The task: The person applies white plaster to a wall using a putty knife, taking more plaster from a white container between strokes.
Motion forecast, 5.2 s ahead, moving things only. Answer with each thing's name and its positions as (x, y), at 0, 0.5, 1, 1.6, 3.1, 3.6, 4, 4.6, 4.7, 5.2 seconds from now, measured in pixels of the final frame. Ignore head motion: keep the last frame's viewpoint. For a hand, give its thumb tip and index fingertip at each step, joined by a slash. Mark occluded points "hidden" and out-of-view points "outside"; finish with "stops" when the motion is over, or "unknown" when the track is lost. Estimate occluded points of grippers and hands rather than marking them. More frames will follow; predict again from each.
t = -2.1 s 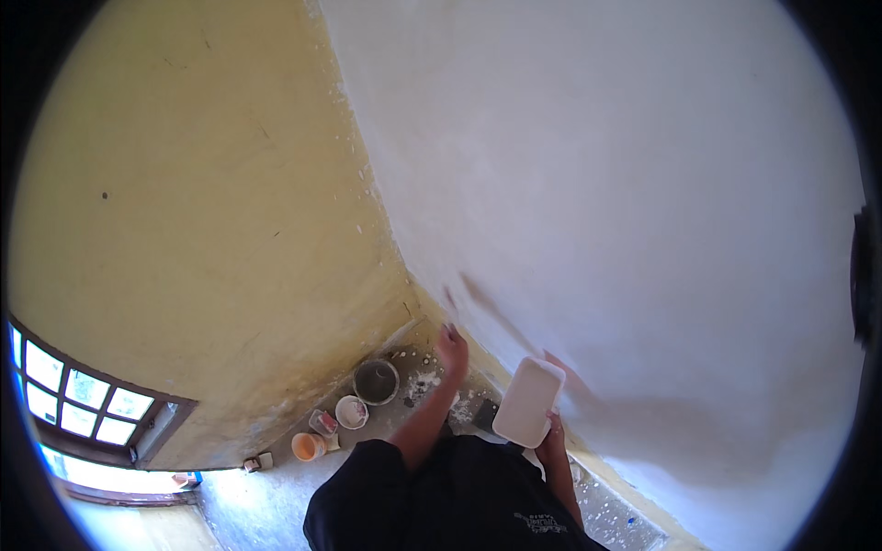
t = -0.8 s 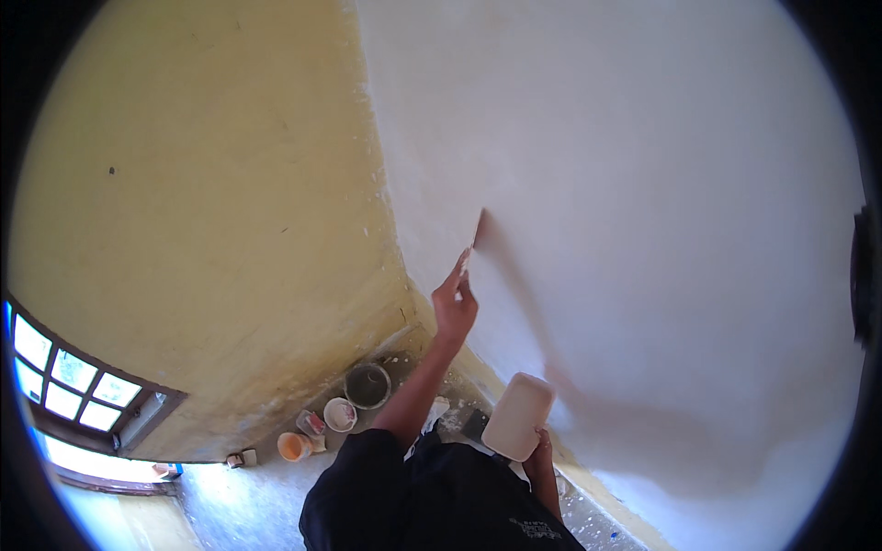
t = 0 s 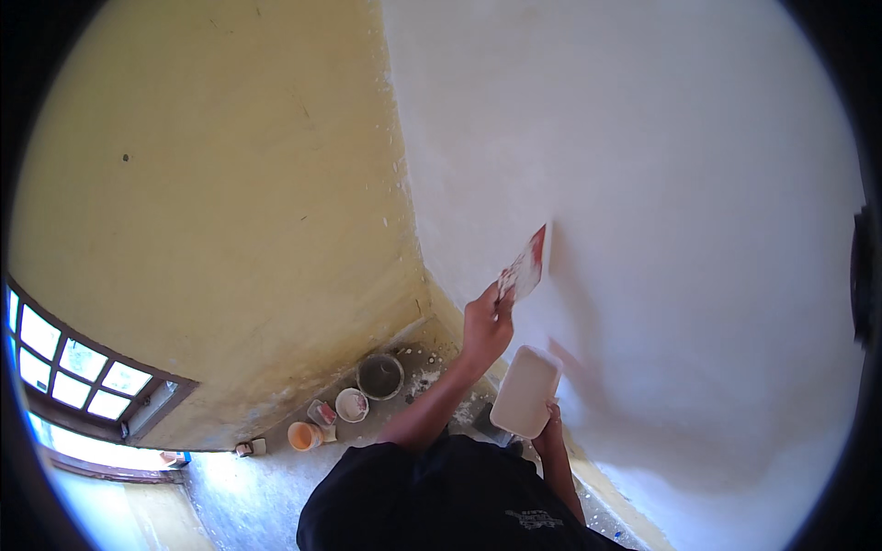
red plaster-covered putty knife: (526, 267) (503, 349) (492, 356) (442, 243) (543, 290) (538, 186) (469, 252) (491, 190) (527, 179) (569, 272)
white rectangular plaster container: (525, 393) (513, 377) (510, 368) (505, 366) (527, 405) (524, 404) (527, 402) (527, 412) (530, 412) (523, 403)
left hand: (506, 288)/(509, 280) (497, 366)/(496, 363) (479, 354)/(484, 348) (437, 263)/(440, 256) (529, 314)/(531, 298) (536, 231)/(533, 198) (468, 268)/(469, 274) (492, 207)/(499, 208) (533, 213)/(538, 201) (542, 301)/(552, 284)
right hand: (552, 400)/(534, 391) (530, 383)/(527, 371) (533, 376)/(517, 367) (522, 376)/(511, 368) (551, 408)/(537, 401) (546, 411)/(533, 401) (549, 410)/(537, 400) (550, 422)/(538, 414) (552, 421)/(542, 413) (546, 409)/(532, 400)

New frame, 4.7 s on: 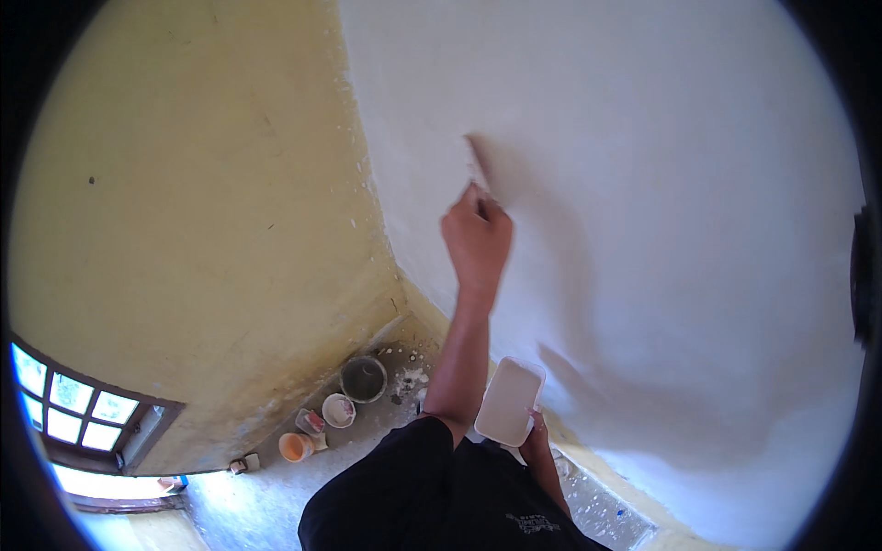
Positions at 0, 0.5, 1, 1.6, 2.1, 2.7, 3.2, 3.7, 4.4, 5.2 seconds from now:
red plaster-covered putty knife: (477, 169) (529, 260) (377, 191) (368, 239) (381, 174) (437, 327) (426, 330) (403, 268) (410, 244) (499, 240)
white rectangular plaster container: (509, 402) (499, 395) (506, 394) (473, 367) (466, 354) (440, 347) (455, 344) (457, 343) (477, 362) (475, 378)
left hand: (486, 203)/(491, 190) (504, 292)/(512, 273) (377, 206)/(378, 200) (367, 245)/(368, 241) (375, 194)/(380, 197) (437, 342)/(433, 334) (414, 330)/(419, 327) (397, 283)/(402, 274) (413, 257)/(415, 259) (483, 271)/(481, 246)
right hand: (532, 409)/(520, 402) (524, 398)/(509, 391) (530, 403)/(515, 398) (498, 375)/(483, 369) (488, 361)/(475, 355) (464, 351)/(456, 345) (472, 356)/(466, 348) (477, 350)/(472, 342) (500, 370)/(487, 363) (497, 373)/(485, 364)

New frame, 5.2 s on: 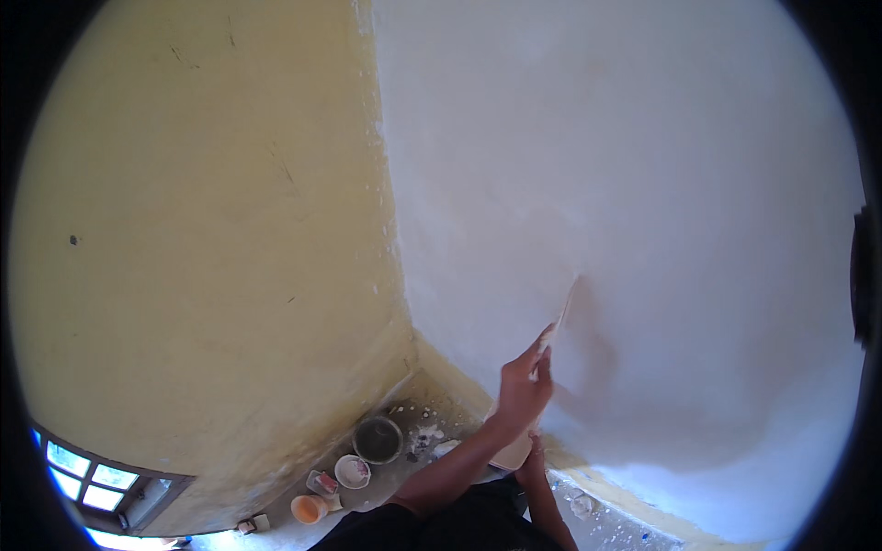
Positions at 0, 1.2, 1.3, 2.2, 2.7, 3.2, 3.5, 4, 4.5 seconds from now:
red plaster-covered putty knife: (561, 315) (399, 318) (409, 306) (445, 254) (443, 303) (418, 153) (472, 324) (485, 391) (481, 403)
white rectangular plaster container: (511, 439) (510, 426) (515, 430) (513, 428) (524, 428) (512, 422) (503, 419) (488, 413) (487, 409)
left hand: (545, 348)/(542, 323) (395, 326)/(398, 326) (407, 309)/(411, 310) (443, 286)/(442, 259) (440, 300)/(444, 304) (409, 159)/(418, 159) (458, 327)/(453, 336) (485, 409)/(479, 405) (464, 393)/(463, 397)
right hand: (534, 433)/(520, 424) (533, 433)/(519, 426) (539, 437)/(526, 430) (539, 432)/(523, 425) (545, 437)/(535, 427) (538, 428)/(522, 422) (528, 425)/(516, 417) (511, 417)/(499, 410) (517, 412)/(499, 404)

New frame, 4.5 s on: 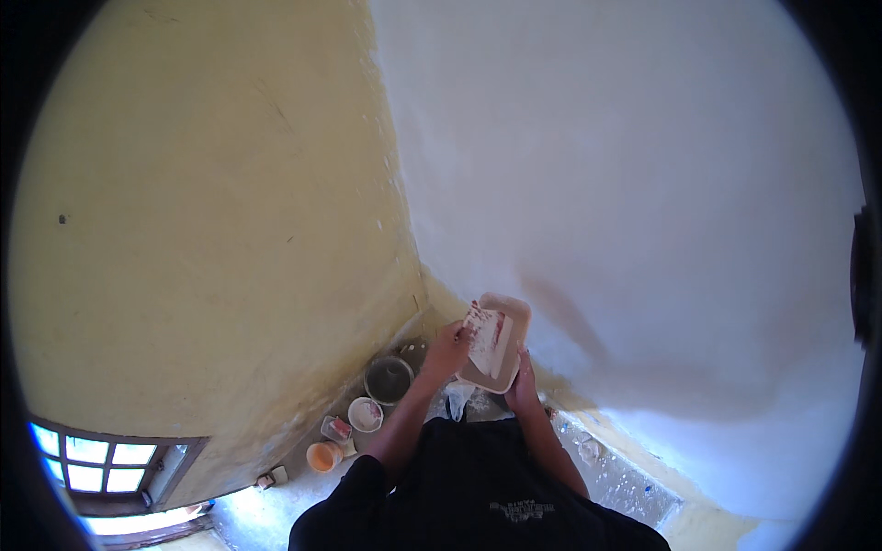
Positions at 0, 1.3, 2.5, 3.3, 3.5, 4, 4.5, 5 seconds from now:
red plaster-covered putty knife: (487, 337) (447, 159) (378, 115) (396, 118) (369, 82) (396, 115) (368, 74) (468, 105)
white rectangular plaster container: (493, 344) (515, 346) (524, 358) (518, 363) (527, 364) stops
left hand: (468, 327)/(468, 332) (447, 190)/(439, 170) (377, 138)/(375, 131) (385, 136)/(391, 138) (377, 102)/(379, 95) (396, 145)/(396, 133) (364, 97)/(363, 87) (453, 141)/(453, 117)
right hand: (523, 348)/(505, 339) (539, 355)/(526, 343) (551, 364)/(532, 354) (546, 365)/(527, 355) (554, 367)/(535, 356) stops

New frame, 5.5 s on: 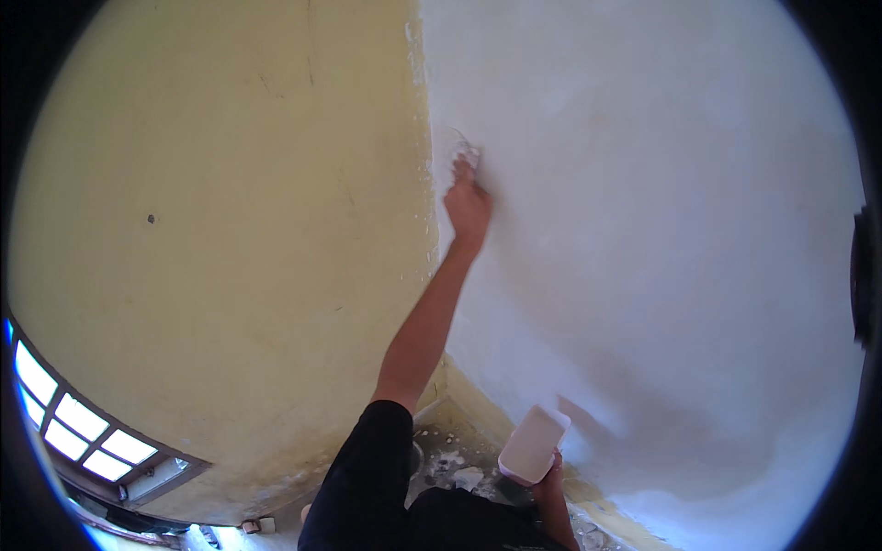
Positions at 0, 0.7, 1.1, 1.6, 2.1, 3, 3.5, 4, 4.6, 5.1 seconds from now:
red plaster-covered putty knife: (464, 150) (430, 161) (443, 164) (494, 229) (497, 276) (465, 198) (490, 169) (518, 289) (510, 197) (540, 405)
left hand: (467, 187)/(465, 165) (421, 175)/(422, 170) (437, 184)/(438, 174) (475, 244)/(478, 229) (486, 299)/(487, 286) (459, 201)/(461, 208) (480, 183)/(486, 184) (502, 314)/(507, 292) (510, 224)/(508, 216) (531, 402)/(526, 403)

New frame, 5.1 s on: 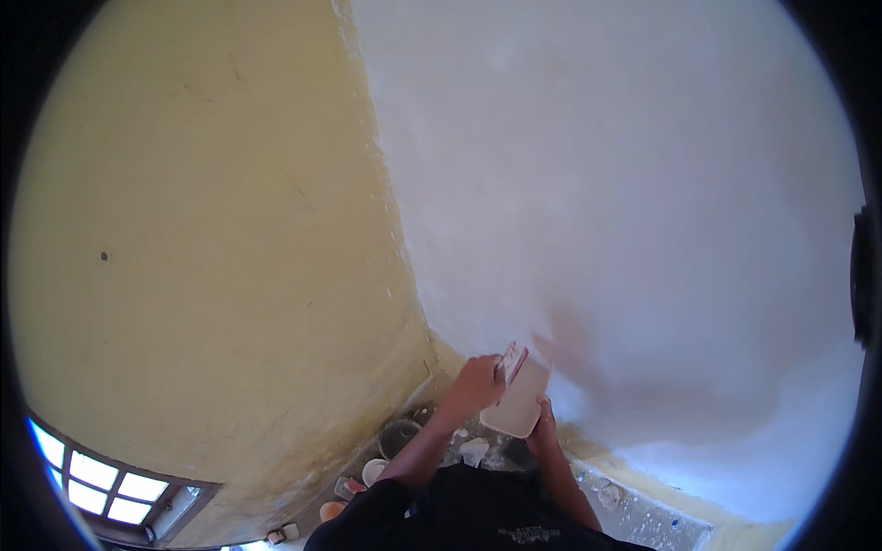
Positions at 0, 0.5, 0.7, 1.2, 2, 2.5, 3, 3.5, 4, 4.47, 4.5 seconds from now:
red plaster-covered putty knife: (510, 366) (499, 369) (501, 373) (492, 384) (491, 200) (406, 189) (530, 214) (415, 213) (410, 272) (406, 203) (406, 197)
left hand: (499, 365)/(496, 366) (499, 387)/(494, 385) (497, 387)/(494, 386) (475, 383)/(484, 376) (484, 237)/(479, 205) (404, 195)/(405, 194) (509, 240)/(513, 222) (422, 249)/(412, 229) (402, 277)/(405, 274) (399, 202)/(405, 201) (399, 196)/(406, 194)
right hand: (540, 397)/(529, 389) (529, 396)/(520, 389) (526, 399)/(518, 390) (533, 401)/(521, 394) (546, 409)/(535, 401) (536, 416)/(530, 404) (542, 407)/(529, 398) (542, 413)/(535, 403) (531, 409)/(525, 399) (543, 407)/(534, 400) (540, 408)/(534, 400)

